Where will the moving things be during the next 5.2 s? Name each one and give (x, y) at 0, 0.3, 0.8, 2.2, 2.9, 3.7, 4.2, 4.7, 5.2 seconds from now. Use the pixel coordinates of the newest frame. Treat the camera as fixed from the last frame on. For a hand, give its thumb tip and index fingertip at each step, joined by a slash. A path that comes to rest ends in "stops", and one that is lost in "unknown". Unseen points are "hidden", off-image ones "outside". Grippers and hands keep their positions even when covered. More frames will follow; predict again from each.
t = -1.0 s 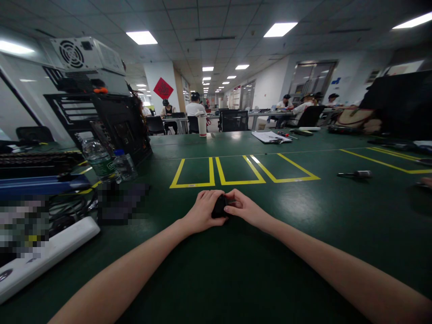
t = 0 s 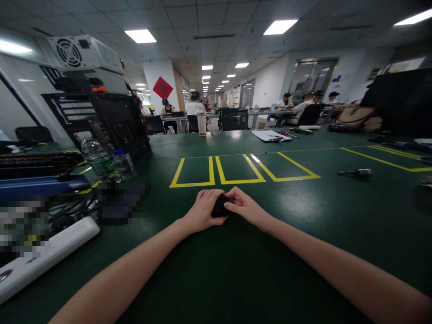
right hand: (226, 206)/(226, 199) (226, 210)/(226, 200) (226, 205)/(225, 197) (224, 209)/(222, 200) (224, 211)/(221, 200) (224, 215)/(222, 201) (223, 213)/(221, 201) (222, 210)/(221, 200) (223, 207)/(222, 200)

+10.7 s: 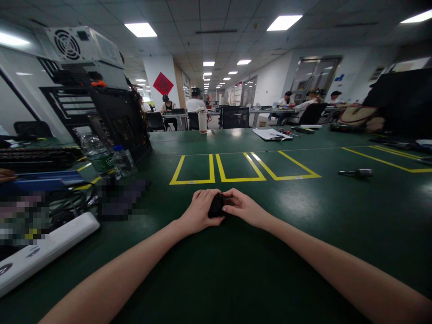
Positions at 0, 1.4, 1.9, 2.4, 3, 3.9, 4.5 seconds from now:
left hand: (222, 218)/(223, 194) (222, 218)/(223, 194) (222, 218)/(223, 194) (222, 218)/(223, 194) (222, 218)/(223, 194) (222, 217)/(222, 193) (221, 206)/(216, 191)
right hand: (225, 211)/(222, 199) (226, 210)/(224, 200) (225, 214)/(223, 199) (225, 209)/(223, 199) (224, 208)/(221, 197) (226, 214)/(224, 200) (229, 209)/(230, 194)

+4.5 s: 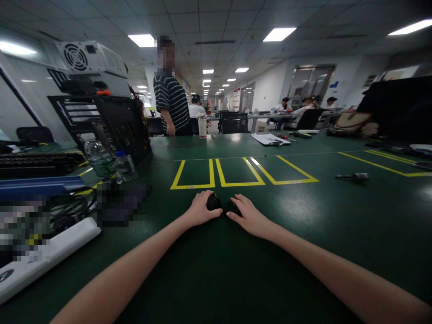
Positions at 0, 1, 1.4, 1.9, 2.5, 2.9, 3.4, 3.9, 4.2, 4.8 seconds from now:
black computer mouse: (213, 202) (74, 306) (159, 236) (219, 206) (219, 209) stops
left hand: (221, 211)/(216, 196) (92, 311)/(97, 271) (170, 242)/(171, 223) (228, 219)/(229, 196) (226, 222)/(227, 194) (227, 224)/(229, 195) stops
right hand: (229, 214)/(230, 199) outside/(93, 283) (164, 243)/(164, 230) (226, 211)/(223, 194) (226, 215)/(224, 203) (225, 209)/(223, 199) (225, 214)/(222, 203) (226, 212)/(222, 203) (226, 212)/(223, 204) (226, 217)/(222, 205)

